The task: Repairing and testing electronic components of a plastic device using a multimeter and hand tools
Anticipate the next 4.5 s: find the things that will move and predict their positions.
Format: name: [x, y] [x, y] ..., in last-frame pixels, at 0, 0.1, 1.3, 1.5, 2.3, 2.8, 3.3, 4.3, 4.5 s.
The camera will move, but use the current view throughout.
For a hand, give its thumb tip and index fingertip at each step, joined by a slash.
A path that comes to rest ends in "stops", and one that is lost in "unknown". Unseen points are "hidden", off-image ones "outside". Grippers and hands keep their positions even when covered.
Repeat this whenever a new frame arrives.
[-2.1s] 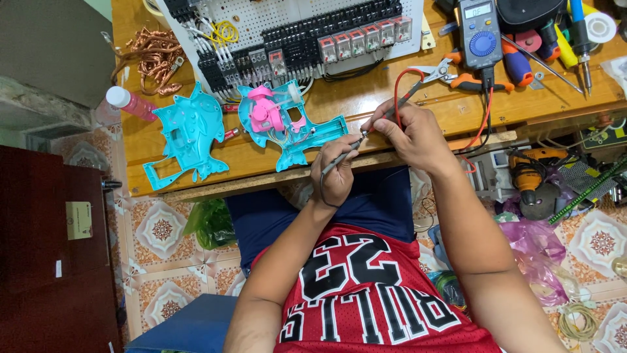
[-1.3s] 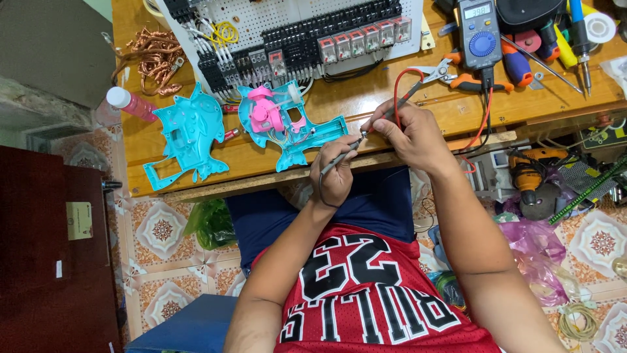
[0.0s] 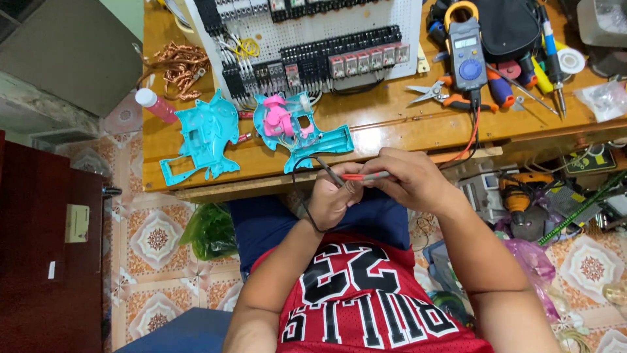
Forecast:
grey multimeter probe with red lead: [370, 176] [372, 178] [402, 190] [400, 188] [398, 189] [399, 191] [400, 189] [401, 189] [422, 184]
grey multimeter probe with black lead: [330, 173] [330, 174] [317, 189] [319, 189] [322, 187] [322, 184] [322, 187] [322, 182] [326, 181]
tiny metal switch component: hidden hidden [354, 180] [355, 179] [358, 180] [359, 179] [360, 180] [362, 174] [365, 171]
left hand: [362, 176]/[368, 169] [362, 178]/[368, 170] [356, 178]/[355, 171] [358, 178]/[357, 172] [360, 178]/[359, 171] [360, 177]/[360, 172] [362, 179]/[360, 173] [360, 175]/[360, 169] [364, 172]/[364, 164]
right hand: [363, 178]/[356, 169] [363, 180]/[357, 171] [395, 192]/[388, 181] [391, 188]/[383, 179] [390, 194]/[382, 182] [391, 198]/[382, 185] [396, 194]/[386, 182] [392, 191]/[386, 179] [430, 175]/[404, 179]

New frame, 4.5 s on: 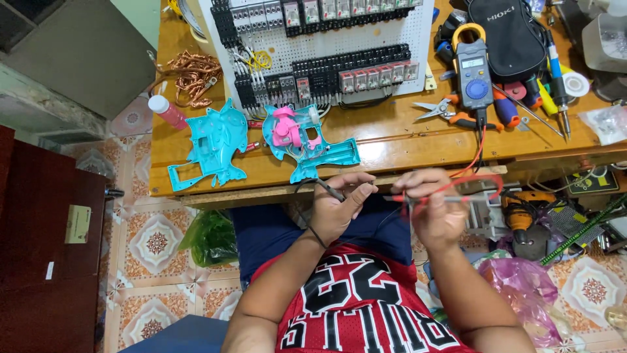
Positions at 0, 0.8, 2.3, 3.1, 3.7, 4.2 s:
grey multimeter probe with red lead: [429, 199] [408, 189] [460, 202] [446, 148] [429, 137] [439, 99]
grey multimeter probe with black lead: [332, 191] [347, 178] [360, 201] [422, 141] [425, 134] [432, 91]
tiny metal switch component: [371, 183] hidden hidden hidden hidden [369, 101]
left hand: [370, 184]/[371, 177] [386, 184]/[385, 175] [381, 202]/[382, 186] [373, 150]/[374, 151] [378, 136]/[385, 127] [370, 102]/[374, 92]
right hand: [437, 190]/[411, 193] [392, 182]/[389, 184] [446, 178]/[418, 172] [422, 136]/[426, 133] [403, 143]/[407, 143] [414, 99]/[412, 86]

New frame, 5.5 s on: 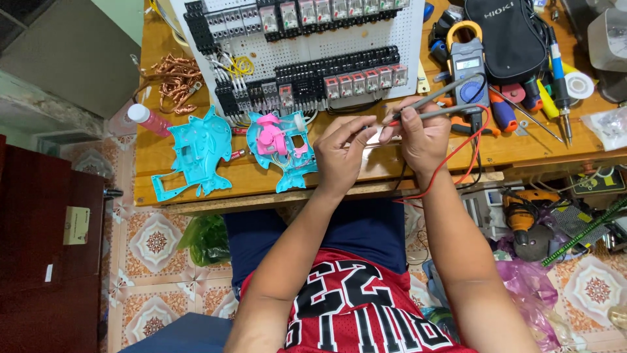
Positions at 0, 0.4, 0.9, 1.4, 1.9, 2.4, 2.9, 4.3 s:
grey multimeter probe with red lead: [433, 114] [432, 114] [434, 124] stops
grey multimeter probe with black lead: [431, 97] [432, 98] [427, 110] [431, 109] stops
tiny metal switch component: [377, 127] [378, 130] [381, 133] [384, 140] [386, 135] [386, 137] stops
left hand: [374, 125]/[372, 114] [373, 129]/[369, 122] [381, 134]/[374, 127] [386, 142]/[377, 136] [384, 138]/[380, 135] [383, 138]/[379, 138] [382, 138]/[379, 138] [387, 144]/[384, 140]
right hand: [407, 108]/[397, 106] [408, 110]/[400, 109] [409, 119]/[400, 119] [412, 122]/[401, 122] stops

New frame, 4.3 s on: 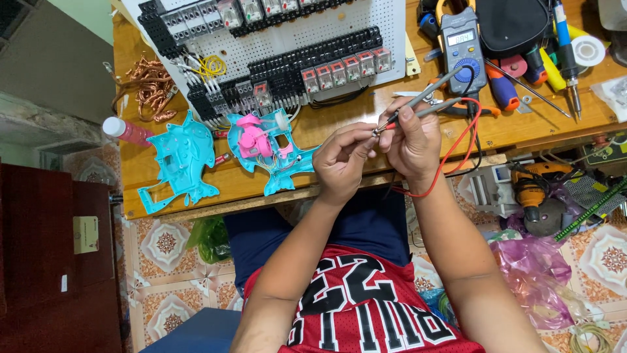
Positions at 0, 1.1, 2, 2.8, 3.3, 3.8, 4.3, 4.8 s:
tiny metal switch component: [376, 131] [362, 137] [368, 140] stops
left hand: [373, 138]/[370, 134] [363, 140]/[359, 127] [367, 140]/[365, 134] stops
right hand: [404, 109]/[391, 109] [395, 112]/[386, 112] [393, 111]/[382, 115] [391, 116]/[382, 116] stops

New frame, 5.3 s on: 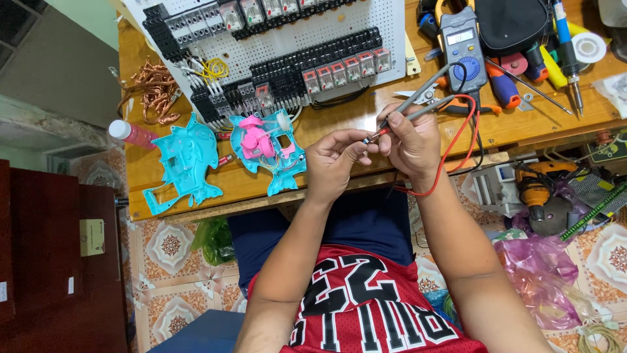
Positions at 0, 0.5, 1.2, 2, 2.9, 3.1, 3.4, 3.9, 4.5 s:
grey multimeter probe with red lead: [421, 112] [420, 112] [420, 114] [420, 114] [427, 108] [440, 104] [564, 7] outside outside
grey multimeter probe with black lead: [416, 95] [415, 95] [414, 96] [414, 96] [421, 87] [423, 86] outside outside outside
tiny metal switch component: [365, 141] [365, 141] [368, 141] [367, 140] [347, 138] [333, 141] [306, 152] [286, 156] hidden
left hand: [367, 141]/[366, 132] [367, 142]/[366, 133] [367, 141]/[366, 133] [368, 140]/[366, 132] [345, 137]/[349, 130] [329, 142]/[336, 134] [301, 154]/[311, 146] [281, 159]/[292, 151] [225, 139]/[233, 139]
right hand: [389, 115]/[382, 117] [389, 115]/[381, 116] [388, 115]/[383, 115] [388, 115]/[382, 115] [405, 101]/[389, 105] [421, 94]/[403, 100] [512, 17]/[496, 48] outside/[561, 1] [445, 26]/[451, 11]

